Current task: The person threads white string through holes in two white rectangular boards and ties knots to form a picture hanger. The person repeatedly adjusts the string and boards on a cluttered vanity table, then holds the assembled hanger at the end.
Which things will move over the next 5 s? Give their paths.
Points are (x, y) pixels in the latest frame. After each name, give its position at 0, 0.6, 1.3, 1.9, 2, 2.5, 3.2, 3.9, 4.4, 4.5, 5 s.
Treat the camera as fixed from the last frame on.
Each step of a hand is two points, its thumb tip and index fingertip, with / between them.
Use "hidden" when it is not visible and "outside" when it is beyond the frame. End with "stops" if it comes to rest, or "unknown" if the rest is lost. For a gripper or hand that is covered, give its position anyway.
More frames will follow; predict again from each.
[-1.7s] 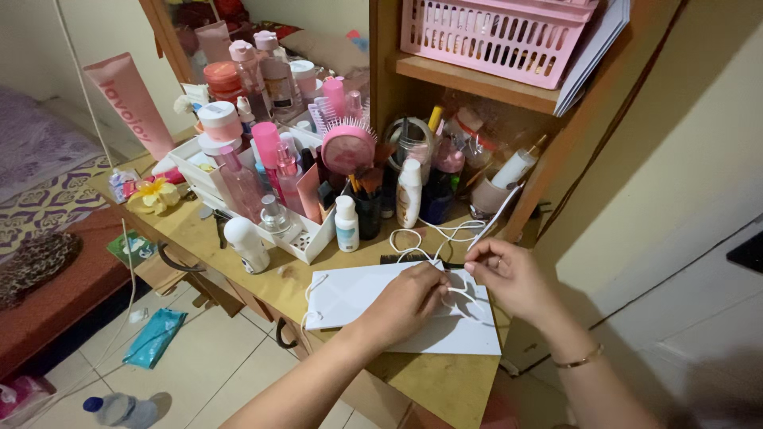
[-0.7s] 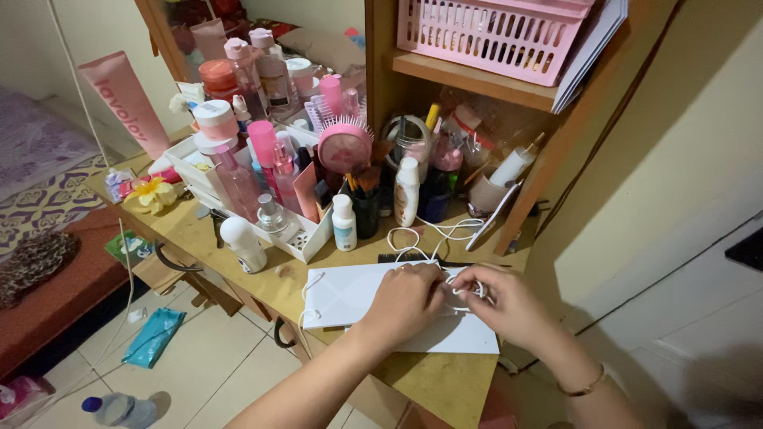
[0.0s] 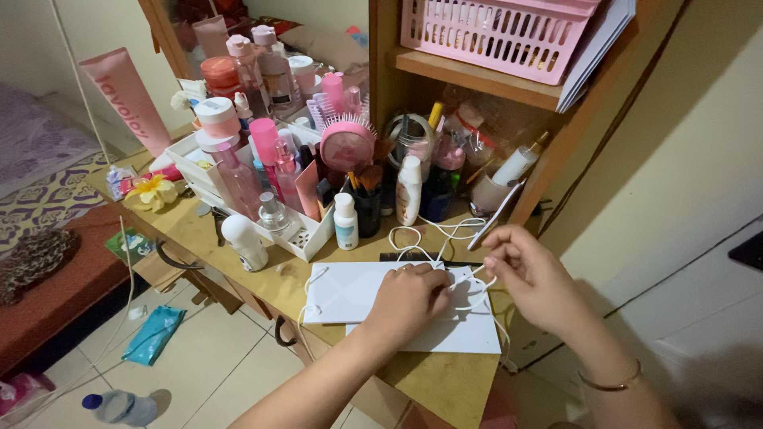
white string: (472, 279) (480, 233) (466, 297) (458, 285) (460, 278) (476, 280) (487, 299) (455, 301) (455, 303) (455, 303) (462, 298)
left hand: (445, 292)/(445, 285) (438, 290)/(434, 288) (437, 297)/(441, 286) (448, 298)/(447, 289) (448, 300)/(446, 290) (442, 303)/(443, 296) (439, 311)/(438, 303) (444, 329)/(436, 318) (443, 315)/(440, 299) (446, 311)/(442, 301) (447, 314)/(446, 309)
right hand: (488, 261)/(487, 253) (515, 185)/(502, 167) (484, 311)/(486, 299) (470, 276)/(479, 278) (480, 256)/(484, 269) (513, 217)/(510, 223) (505, 247)/(513, 256) (458, 302)/(462, 302) (457, 307)/(456, 310) (456, 307)/(456, 310) (458, 304)/(461, 304)

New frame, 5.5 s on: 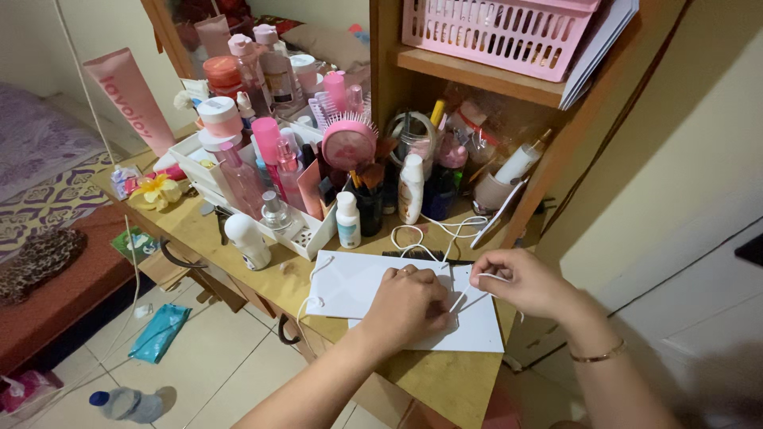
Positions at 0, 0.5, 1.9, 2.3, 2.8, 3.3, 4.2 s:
white rectangular board with corner holes: (381, 288) (383, 287) (444, 294) (456, 275) (480, 242) (485, 241) (479, 227)
white string: (467, 288) (473, 275) (463, 246) (468, 215) (492, 191) (499, 192) (487, 179)
left hand: (444, 319)/(439, 311) (448, 339)/(443, 292) (406, 244)/(378, 215) (409, 248)/(364, 200) (411, 247)/(372, 205) (406, 242)/(399, 222) (387, 239)/(389, 221)
right hand: (473, 283)/(477, 285) (473, 273)/(475, 272) (448, 254)/(447, 249) (456, 224)/(458, 214) (479, 202)/(476, 191) (492, 196)/(491, 183) (484, 180)/(486, 163)

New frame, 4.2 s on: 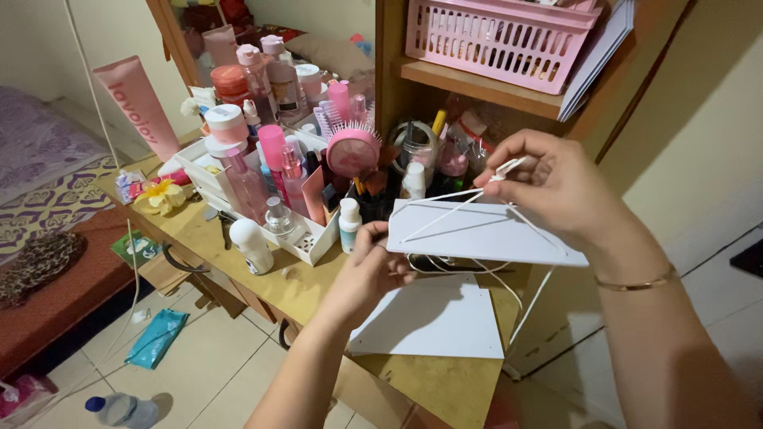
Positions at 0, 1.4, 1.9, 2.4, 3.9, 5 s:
white rectangular board with corner holes: (483, 232) (483, 241) (483, 244) (496, 241) (488, 251) (439, 268)
white string: (491, 186) (517, 196) (514, 203) (519, 198) (497, 221) (489, 224)
left hand: (393, 242)/(395, 225) (393, 221)/(401, 230) (386, 216)/(398, 224) (338, 205)/(365, 183) (397, 234)/(410, 238) (368, 221)/(387, 219)
right hand: (489, 187)/(491, 170) (528, 187)/(537, 171) (525, 196)/(533, 177) (521, 196)/(534, 170) (503, 216)/(498, 205) (498, 216)/(495, 211)

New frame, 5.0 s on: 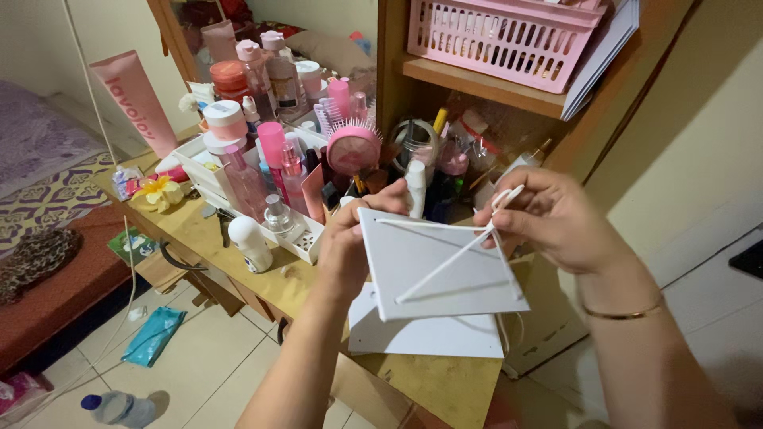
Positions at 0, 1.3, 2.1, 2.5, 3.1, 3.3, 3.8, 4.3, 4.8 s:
white rectangular board with corner holes: (441, 268) (402, 305) (406, 309) stops
white string: (491, 224) (403, 276) (419, 256) (444, 230) (466, 223) (458, 223) (448, 256) (457, 233) (450, 249)
left hand: (369, 221)/(388, 219) (388, 285)/(382, 279) (423, 242)/(423, 229) (424, 219)/(426, 203) (447, 255)/(455, 237) (438, 246)/(440, 228) (448, 267)/(451, 238) (445, 248)/(450, 245) (442, 247)/(440, 236)
right hand: (500, 216)/(497, 211) (454, 281)/(451, 260) (438, 295)/(428, 287) (459, 252)/(440, 260) (498, 202)/(485, 204) (476, 223)/(471, 220) (451, 260)/(450, 257) (471, 232)/(470, 232) (452, 263)/(453, 250)

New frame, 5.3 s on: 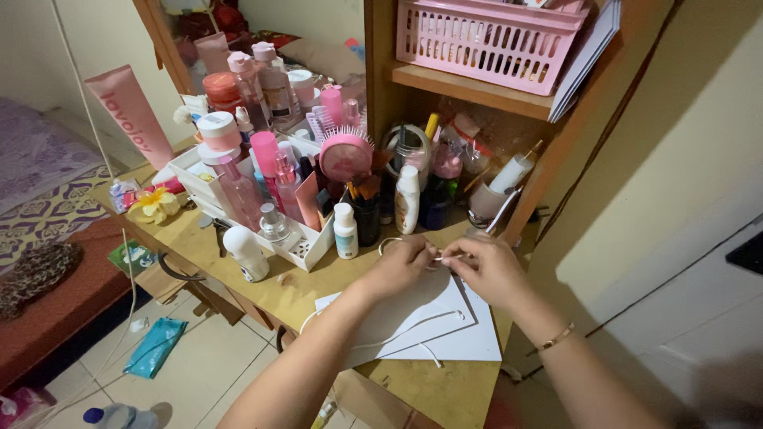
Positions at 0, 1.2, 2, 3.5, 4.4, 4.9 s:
white string: (440, 259) (464, 231) (470, 232) (451, 257) (456, 254) (456, 251)
left hand: (432, 252)/(431, 254) (433, 268)/(434, 263) (434, 272)/(437, 264) (436, 269)/(440, 263) (439, 275)/(438, 267) (439, 268)/(436, 262)
right hand: (444, 263)/(447, 254) (509, 217)/(498, 194) (530, 190)/(526, 155) (455, 259)/(460, 260) (473, 243)/(476, 248) (471, 248)/(472, 252)

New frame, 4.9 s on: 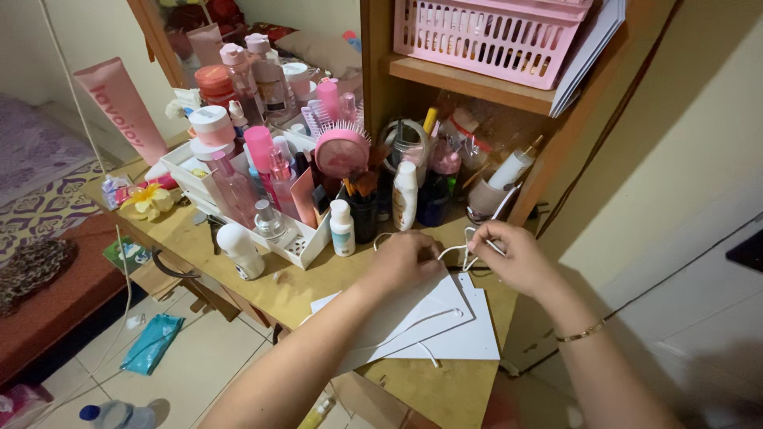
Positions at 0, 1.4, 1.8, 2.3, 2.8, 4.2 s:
white rectangular board with corner holes: (401, 310) (402, 309) (401, 310) (414, 320) (420, 306) (410, 254)
white string: (455, 249) (458, 247) (460, 249) (466, 257) (479, 246) (435, 240)
left hand: (438, 266)/(435, 260) (442, 269)/(429, 265) (441, 270)/(430, 268) (437, 268)/(437, 261) (431, 267)/(431, 257) (398, 194)/(401, 208)
right hand: (471, 246)/(472, 249) (478, 234)/(480, 245) (477, 237)/(479, 244) (478, 258)/(481, 258) (491, 245)/(486, 242) (450, 229)/(445, 232)

